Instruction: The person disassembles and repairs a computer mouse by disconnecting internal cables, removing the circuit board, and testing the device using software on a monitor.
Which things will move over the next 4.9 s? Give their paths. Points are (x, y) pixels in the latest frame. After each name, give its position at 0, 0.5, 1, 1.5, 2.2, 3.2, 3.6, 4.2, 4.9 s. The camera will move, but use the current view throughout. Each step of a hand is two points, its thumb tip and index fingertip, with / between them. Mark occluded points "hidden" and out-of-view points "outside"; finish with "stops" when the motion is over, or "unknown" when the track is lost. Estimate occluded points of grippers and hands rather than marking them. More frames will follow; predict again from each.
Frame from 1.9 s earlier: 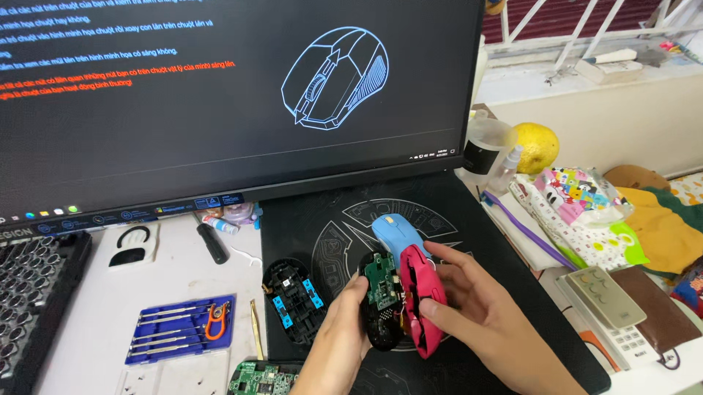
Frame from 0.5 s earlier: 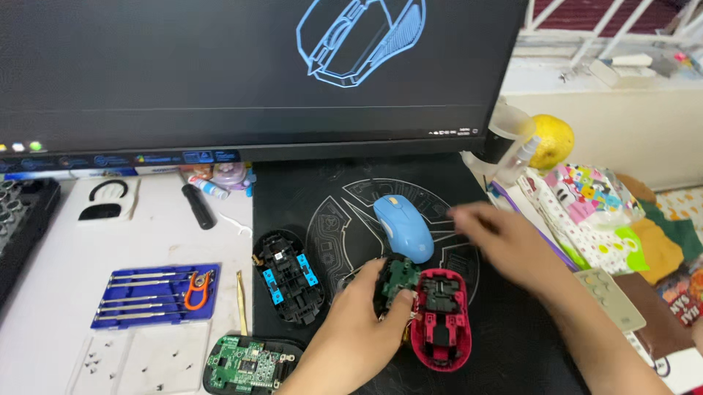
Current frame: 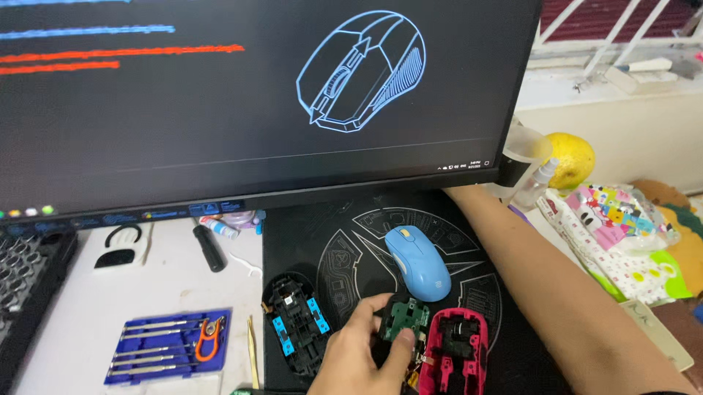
black mouse base with dark green circuit board: (403, 331) (397, 345) (392, 353) (392, 353) (405, 335) (400, 349) (398, 350) (401, 355) (391, 353)
black USB cable: hidden (393, 215) (367, 235) (399, 201) (403, 260) (396, 284) (391, 285) (392, 291) (376, 297)
left hand: (409, 328)/(396, 298) (395, 326)/(381, 301) (382, 251)/(375, 244) (399, 196)/(382, 207) (400, 349)/(380, 328) (403, 336)/(396, 304) (396, 328)/(395, 304) (397, 328)/(403, 306) (387, 330)/(383, 310)
right hand: (426, 175)/(420, 177) (393, 208)/(402, 215) (365, 226)/(373, 233) (408, 194)/(422, 203) (407, 259)/(406, 255) (406, 287)/(398, 280) (400, 287)/(392, 280) (398, 296)/(394, 285) (434, 289)/(419, 271)

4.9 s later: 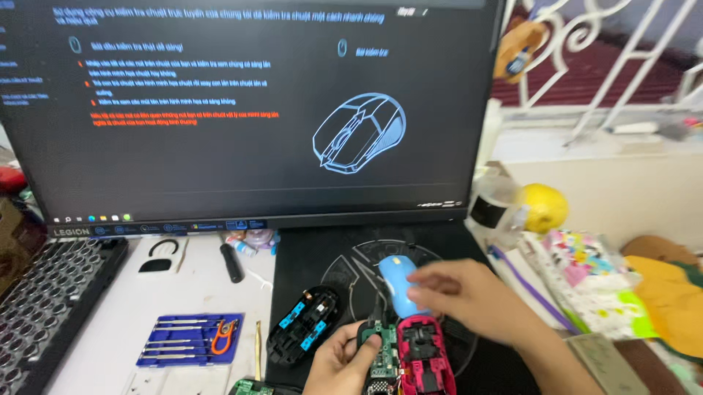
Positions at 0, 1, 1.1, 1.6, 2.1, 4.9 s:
black mouse base with dark green circuit board: (380, 355) (379, 382) (382, 380) (381, 373) (387, 377) outside
blue computer mouse: (401, 283) (404, 295) (405, 294) (432, 287) (428, 285) (427, 283)
left hand: (376, 335)/(376, 321) (367, 362)/(376, 348) (363, 360)/(372, 341) (362, 354)/(363, 333) (364, 358)/(367, 333) unknown
right hand: (411, 296)/(403, 285) (396, 290)/(398, 270) (399, 288)/(401, 270) (424, 281)/(427, 270) (421, 281)/(424, 269) (428, 283)/(423, 270)

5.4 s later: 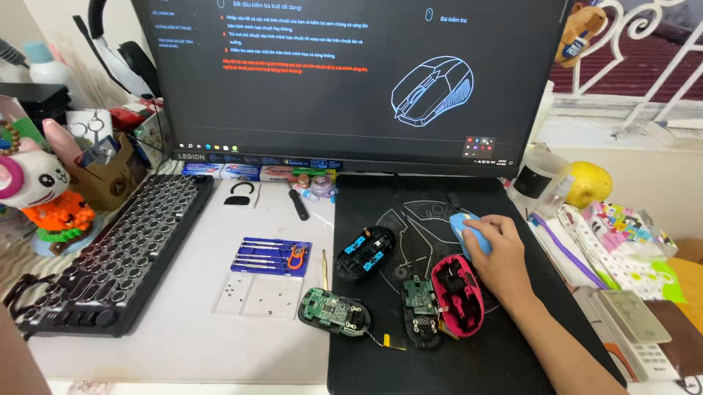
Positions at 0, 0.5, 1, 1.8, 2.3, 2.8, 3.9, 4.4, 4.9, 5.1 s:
black mouse shell with blue inserts: (365, 253) (365, 253) (365, 253) (361, 238) (372, 228) (376, 235) stops
black mouse base with light green board and battery: (334, 313) (334, 313) (334, 312) (344, 311) (343, 250) stops
right hand: (467, 234)/(464, 223) (467, 236)/(464, 226) (486, 221)/(481, 220) (370, 260)/(355, 221) (358, 250)/(392, 225) (492, 261)/(487, 260) (502, 310)/(496, 305) (506, 308)/(498, 303) (500, 260)/(485, 250) (485, 256)/(484, 244)

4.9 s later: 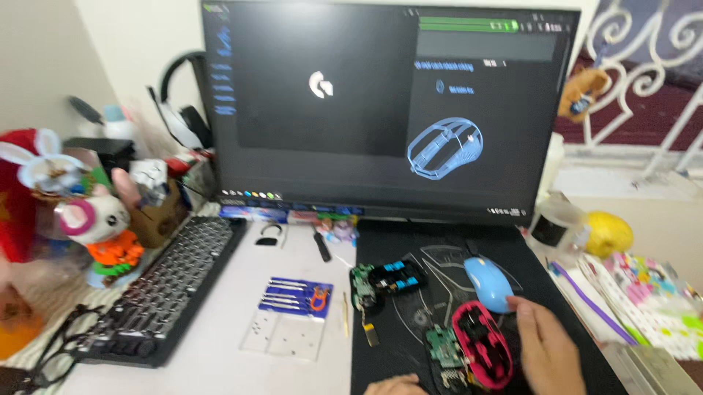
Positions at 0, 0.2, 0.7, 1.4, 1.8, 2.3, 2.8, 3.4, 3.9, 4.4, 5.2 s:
pink mouse top shell: (482, 345) (482, 345) (460, 339) (468, 342) (468, 342) (468, 342) (466, 329) (460, 326) stops
black mouse base with dark green circuit board: (446, 357) (446, 357) (427, 355) (433, 364) (433, 364) (433, 364) (433, 353) (430, 351) (436, 357) stops
left hand: (417, 391)/(426, 388) (403, 376)/(411, 370) (383, 387)/(391, 392) outside outside outside (378, 389)/outside (378, 390)/outside outside outside outside
right hand: (524, 310)/(509, 299) (508, 305)/(508, 292) (433, 365)/(455, 316) (503, 328)/(499, 328) (518, 325)/(512, 331) (508, 327)/(509, 325) (435, 381)/(440, 341) (440, 368)/(454, 320) (437, 381)/(434, 361) (443, 360)/(447, 330) (454, 317)/(453, 304)

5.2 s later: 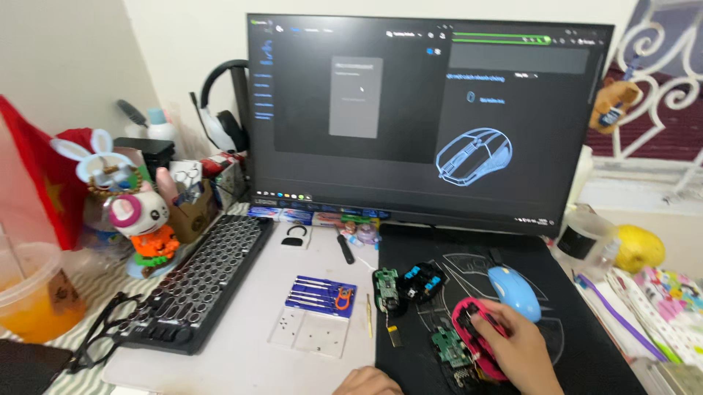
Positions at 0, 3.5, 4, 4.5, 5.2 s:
right hand: (473, 317)/(473, 305) (461, 343)/(467, 313) (463, 350)/(461, 321) (467, 358)/(472, 323) (465, 357)/(469, 326)

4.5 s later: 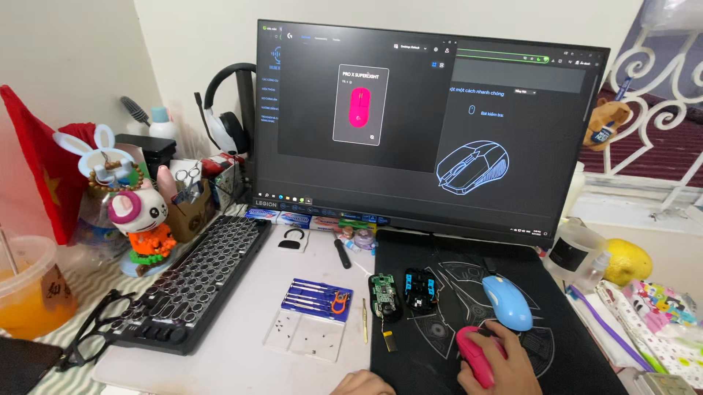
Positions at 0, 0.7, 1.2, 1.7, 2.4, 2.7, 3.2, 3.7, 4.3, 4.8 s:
pink mouse top shell: (479, 353) (475, 352) (476, 357) (476, 355) (480, 353) (492, 365) stops
black mouse base with light green board and battery: (384, 297) (384, 297) (384, 297) (384, 297) (384, 297) (384, 297) (381, 304) (392, 340) (388, 339) (402, 349)
left hand: (368, 390)/(381, 394) outside outside outside outside outside outside (373, 371)/(379, 375) (359, 354)/(368, 336) (381, 370)/(377, 337)
right hand: (462, 367)/(469, 331) (461, 365)/(466, 334) (462, 369)/(465, 337) (462, 367)/(465, 336) (459, 353)/(463, 333) (414, 334)/(409, 327) (396, 349)/(400, 347) (403, 380)/(416, 354) (391, 381)/(413, 339) (437, 359)/(387, 347)

